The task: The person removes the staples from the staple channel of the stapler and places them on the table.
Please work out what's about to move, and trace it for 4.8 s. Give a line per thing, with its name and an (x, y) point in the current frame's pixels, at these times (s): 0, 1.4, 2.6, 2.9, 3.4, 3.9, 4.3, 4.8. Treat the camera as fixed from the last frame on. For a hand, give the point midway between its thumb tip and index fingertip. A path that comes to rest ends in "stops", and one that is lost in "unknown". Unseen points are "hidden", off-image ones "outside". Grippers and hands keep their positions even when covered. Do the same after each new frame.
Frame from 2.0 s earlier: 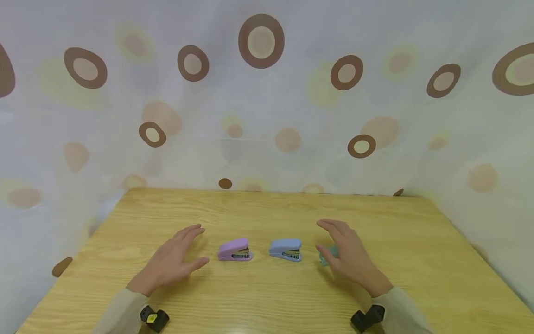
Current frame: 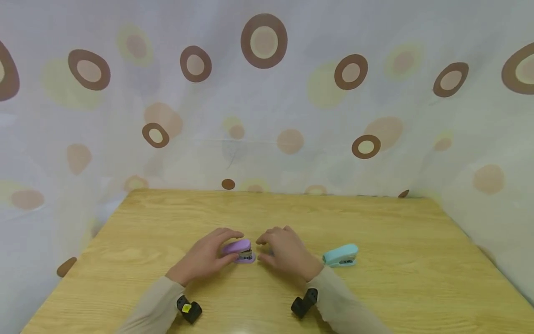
purple stapler: (239, 251) (243, 255) (232, 252) (228, 252) (230, 254) (235, 255) stops
left hand: (248, 243) (255, 244) (228, 239) (225, 240) (236, 245) (240, 251) stops

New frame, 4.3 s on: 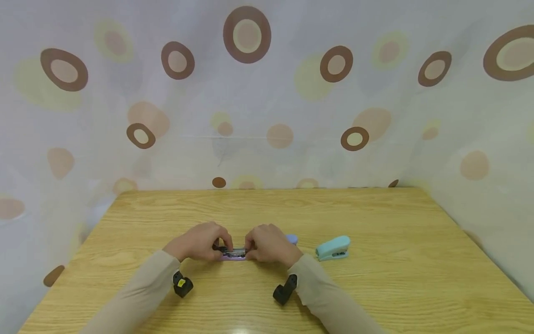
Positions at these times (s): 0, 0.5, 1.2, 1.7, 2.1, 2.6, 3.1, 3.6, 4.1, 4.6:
right hand: (254, 251) (254, 252) (253, 250) (249, 246) (250, 247) (251, 247) (250, 247) (246, 244) stops

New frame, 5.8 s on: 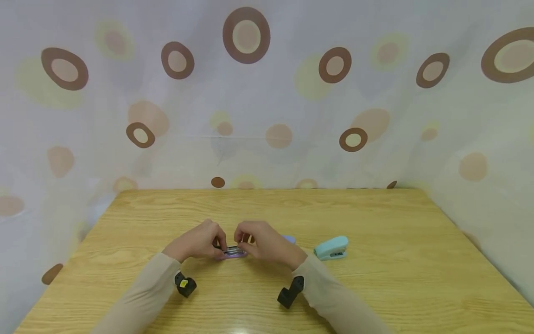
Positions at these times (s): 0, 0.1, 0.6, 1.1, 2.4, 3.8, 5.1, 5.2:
purple stapler: (231, 252) (231, 252) (230, 249) (230, 249) (208, 245) stops
left hand: (234, 251) (233, 252) (230, 252) (230, 251) (253, 241) (290, 240) stops
right hand: (246, 241) (250, 244) (264, 269) (260, 292) (276, 261) (297, 251) stops

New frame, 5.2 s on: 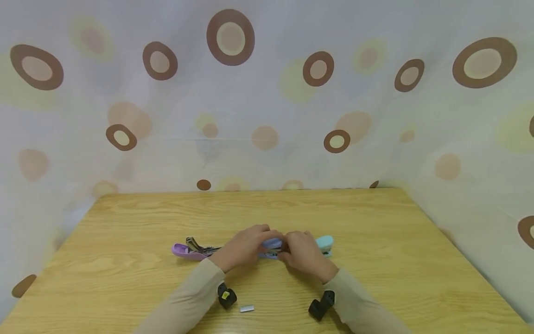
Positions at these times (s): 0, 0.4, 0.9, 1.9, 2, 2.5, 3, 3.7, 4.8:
blue stapler: (272, 248) (272, 247) (267, 247) (263, 249) (262, 250) (257, 249) (253, 249) stops
left hand: (281, 240) (279, 240) (276, 236) (264, 236) (262, 237) (247, 240) (239, 243) (243, 239) (251, 236)

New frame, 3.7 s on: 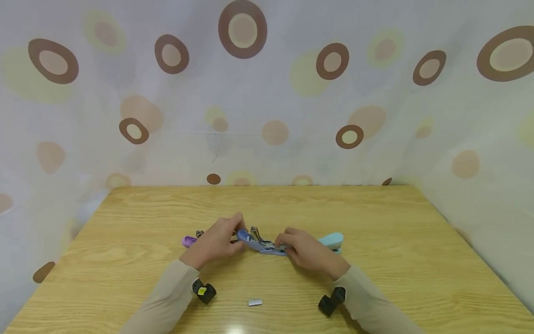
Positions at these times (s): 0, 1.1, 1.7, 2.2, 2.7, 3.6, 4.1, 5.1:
left hand: (252, 234) (260, 231) (260, 230) (260, 230) (260, 231) (279, 224) (315, 232) (347, 241)
right hand: (286, 245) (289, 243) (285, 244) (273, 274) (275, 290) (301, 242) (331, 230) (344, 247)

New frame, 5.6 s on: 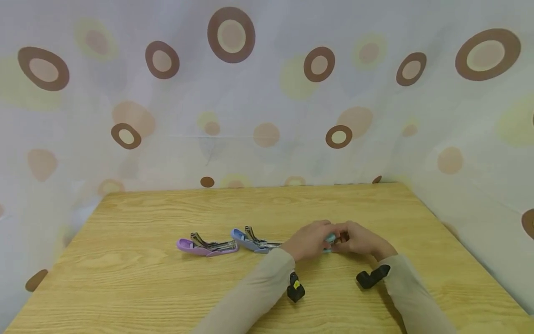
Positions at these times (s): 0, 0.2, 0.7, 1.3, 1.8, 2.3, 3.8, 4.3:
mint green stapler: (330, 242) (329, 243) (325, 238) (314, 239) (308, 242) stops
left hand: (337, 240) (337, 238) (331, 231) (313, 230) (298, 235) (300, 231) stops
right hand: (334, 243) (334, 244) (335, 242) (333, 242) (334, 242) (332, 241) (329, 237) (329, 231)

